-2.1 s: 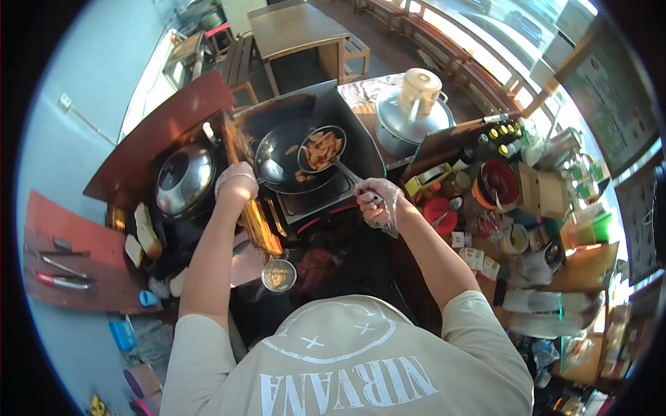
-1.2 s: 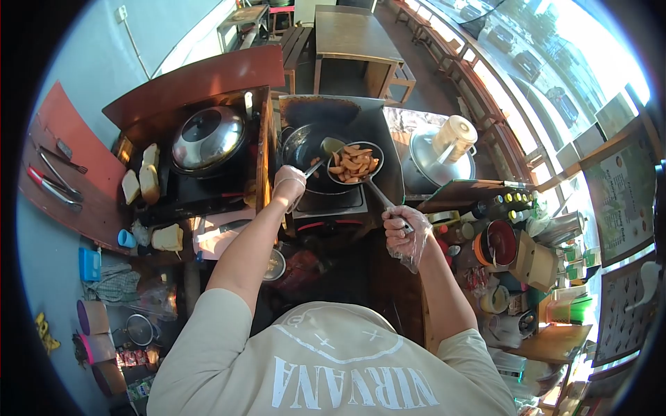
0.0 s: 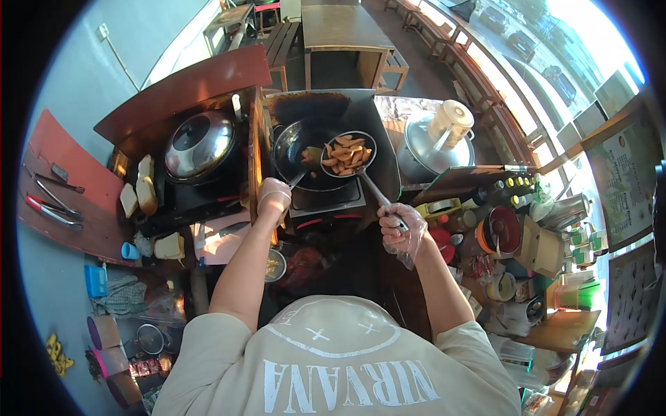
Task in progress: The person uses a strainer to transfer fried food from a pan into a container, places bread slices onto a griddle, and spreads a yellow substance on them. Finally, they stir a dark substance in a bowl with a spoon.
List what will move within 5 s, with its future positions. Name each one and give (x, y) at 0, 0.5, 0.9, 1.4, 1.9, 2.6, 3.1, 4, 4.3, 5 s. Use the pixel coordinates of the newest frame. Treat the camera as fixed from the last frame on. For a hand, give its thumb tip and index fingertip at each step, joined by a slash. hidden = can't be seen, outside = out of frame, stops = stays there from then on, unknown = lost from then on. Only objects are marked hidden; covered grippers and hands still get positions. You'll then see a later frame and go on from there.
metal mesh strainer with long handle: (350, 157) (344, 158) (338, 160) (349, 148) (349, 154) (328, 158) (333, 155) stops
metal ladle with pink handle: (309, 159) (311, 141) (290, 146) (317, 180) (300, 139) (284, 150) (299, 163) stops
fried potato wedges: (347, 154) (340, 156) (336, 157) (346, 144) (346, 151) (324, 156) (330, 151) stops
translucent round plastic container: (108, 331) (108, 331) (108, 331) (108, 331) (108, 331) (108, 331) (108, 331) (118, 307) (183, 295) (224, 297)
round purple lid: (94, 332) (94, 332) (94, 332) (94, 332) (94, 332) (94, 332) (94, 332) (108, 318) (159, 293) (199, 278)
left hand: (276, 200)/(275, 197) (279, 181)/(283, 183) (269, 181)/(268, 181) (291, 200)/(290, 203) (268, 179)/(266, 183) (262, 191)/(261, 189) (121, 284)/(121, 284) (109, 331)/(112, 317) (143, 288)/(155, 272) (200, 292)/(208, 268)
right hand: (386, 208)/(387, 213) (378, 206)/(378, 211) (376, 207)/(374, 211) (392, 203)/(394, 209) (395, 209)/(396, 214) (375, 205)/(379, 212) (346, 196)/(344, 202) (137, 261)/(145, 256) (185, 274)/(177, 278) (238, 296)/(236, 287)

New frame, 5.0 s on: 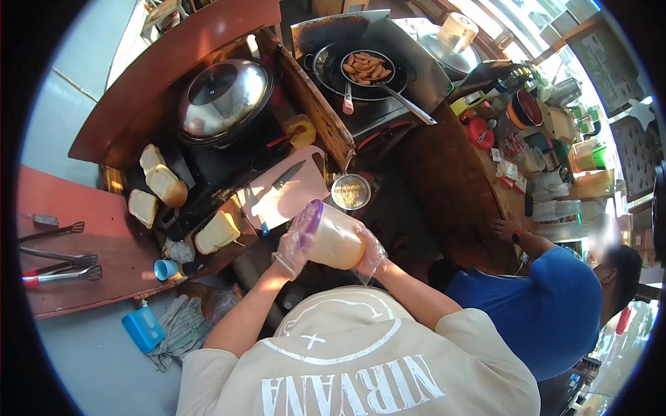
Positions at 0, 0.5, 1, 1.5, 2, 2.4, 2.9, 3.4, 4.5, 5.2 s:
metal mesh strainer with long handle: (370, 72) (370, 72) (370, 72) (368, 71) (365, 62) (360, 59) (362, 59) (369, 58) (353, 50) (359, 65)
fried potato wedges: (366, 69) (366, 69) (366, 69) (366, 68) (364, 58) (362, 57) (362, 56) (368, 57) (355, 46) (363, 63)
translucent round plastic container: (336, 238) (393, 218) (452, 192) (475, 188) (474, 189) (491, 183) (434, 128) (459, 117) (443, 100) (439, 94)
round purple lid: (311, 224) (275, 188) (279, 186) (324, 167) stops
left hand: (321, 240)/(311, 210) (265, 178)/(265, 182) (249, 188)/(246, 187) (411, 93)/(415, 103) (385, 104)/(386, 106) (364, 99)/(367, 102) (369, 100)/(368, 105) (372, 99)/(374, 95) (353, 97)/(352, 85) (358, 112)/(360, 102)
right hand: (359, 225)/(342, 222) (425, 205)/(392, 199) (464, 172)/(436, 169) (497, 160)/(463, 162) (503, 171)/(464, 167) (523, 164)/(488, 152) (471, 115)/(443, 116) (496, 114)/(464, 116) (479, 94)/(449, 104) (475, 89)/(445, 99)

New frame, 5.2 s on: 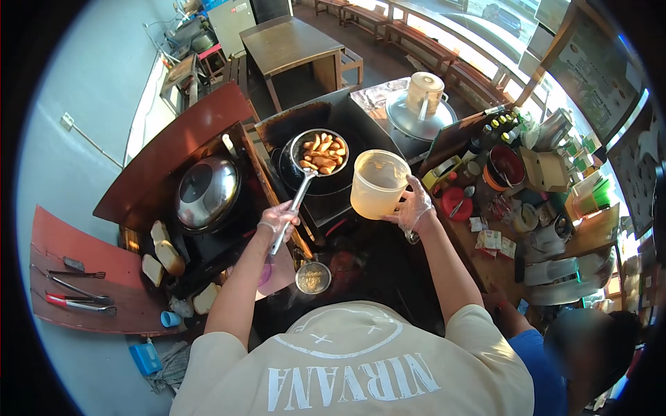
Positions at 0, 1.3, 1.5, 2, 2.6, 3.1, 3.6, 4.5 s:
metal mesh strainer with long handle: (318, 156) (311, 155) (310, 150) (305, 131) (313, 155) (316, 155) (305, 124) (302, 133)
fried potato wedges: (323, 153) (313, 149) (312, 143) (309, 123) (314, 147) (314, 149) (303, 117) (298, 128)
translucent round plastic container: (379, 184) (370, 152) (371, 152) (375, 149) (372, 153) (371, 151) (373, 149) (365, 151)
left hand: (295, 217)/(301, 205) (291, 218)/(295, 201) (292, 221)/(296, 204) (287, 206)/(289, 190) (292, 212)/(296, 201) (291, 216)/(295, 200) (282, 204)/(286, 189) (277, 201)/(276, 186)
right hand: (410, 174)/(389, 187) (389, 137)/(386, 144) (391, 137)/(387, 147) (398, 135)/(390, 143) (389, 139)/(385, 148) (388, 136)/(385, 146) (391, 134)/(390, 145) (379, 134)/(378, 144)

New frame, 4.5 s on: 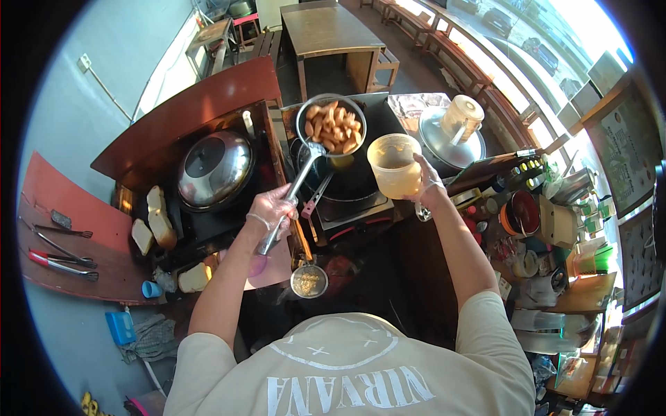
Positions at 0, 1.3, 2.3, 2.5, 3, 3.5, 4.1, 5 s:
metal mesh strainer with long handle: (330, 129) (341, 152) (353, 161) stops
fried potato wedges: (333, 127) (390, 177) (396, 287) (416, 293) (478, 321) (521, 339) (513, 320) (513, 320)
translucent round plastic container: (395, 166) (390, 178) (395, 288) (415, 295) (505, 322) (518, 338) (513, 322) (513, 322)
round purple lid: (256, 264) hidden (251, 256) (252, 257) (351, 288) (493, 321) stops
small white seasoning sachet: hidden hidden (480, 260) (480, 260) (480, 260) (480, 260) (486, 260) (497, 264)
left hand: (294, 202)/(294, 183) (316, 198)/(316, 203) (250, 275)/(251, 269) (249, 274)/(248, 272) (325, 313)/(322, 309) (476, 321)/(475, 318) (482, 264)/(485, 257) (496, 265)/(484, 256)
right hand: (416, 154)/(409, 161) (421, 178)/(402, 179) (422, 300)/(402, 292) (436, 307)/(418, 298) (506, 346)/(505, 324) (513, 358)/(511, 345) (507, 344)/(487, 339) (494, 263)/(482, 261)

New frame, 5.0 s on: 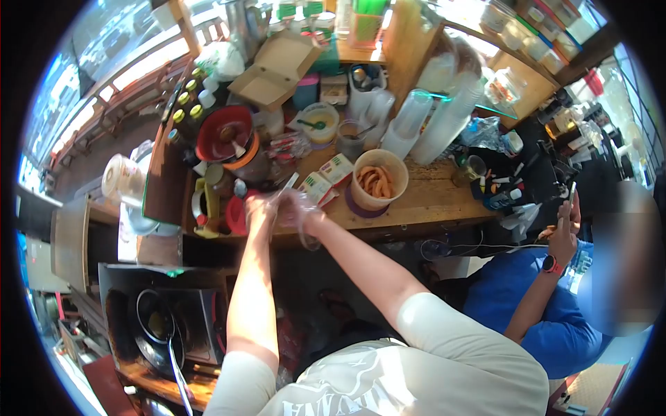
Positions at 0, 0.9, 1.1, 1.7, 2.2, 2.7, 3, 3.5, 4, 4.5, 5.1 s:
left hand: (283, 194)/(270, 203) (305, 328)/(293, 304) (287, 328)/(272, 308) outside outside outside outside outside outside outside outside
right hand: (285, 191)/(279, 205) (487, 103)/(487, 103) (490, 101)/(495, 100) outside/(191, 409) outside outside outside outside outside outside outside

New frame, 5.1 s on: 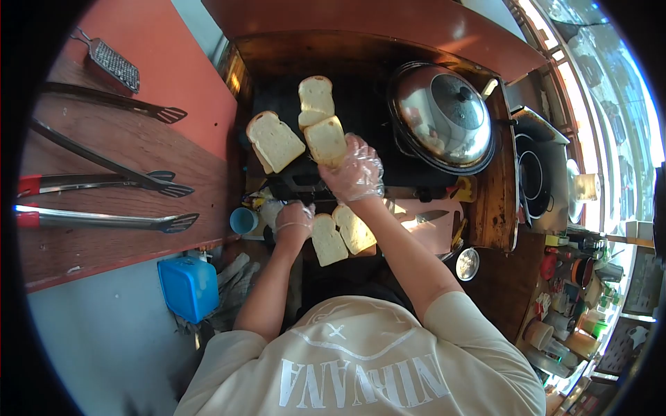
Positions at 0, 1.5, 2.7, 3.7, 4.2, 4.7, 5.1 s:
split slice of white bread: (275, 141) (280, 138) (294, 150) stops
thick bread slice with brown crust: (326, 141) (344, 150) (371, 149) (376, 158) (362, 182) (356, 232) (379, 213)
left hand: (312, 200)/(301, 210) (295, 129)/(258, 110) (328, 153)/(324, 122) (344, 165)/(339, 138) (360, 191)/(354, 166) (359, 237)/(369, 225) (370, 231)/(383, 224)
right hand: (329, 166)/(350, 137) (349, 177)/(368, 133) (366, 168)/(392, 145) (375, 163)/(385, 152) (375, 198)/(368, 169) (376, 240)/(379, 222) (404, 191)/(375, 195)

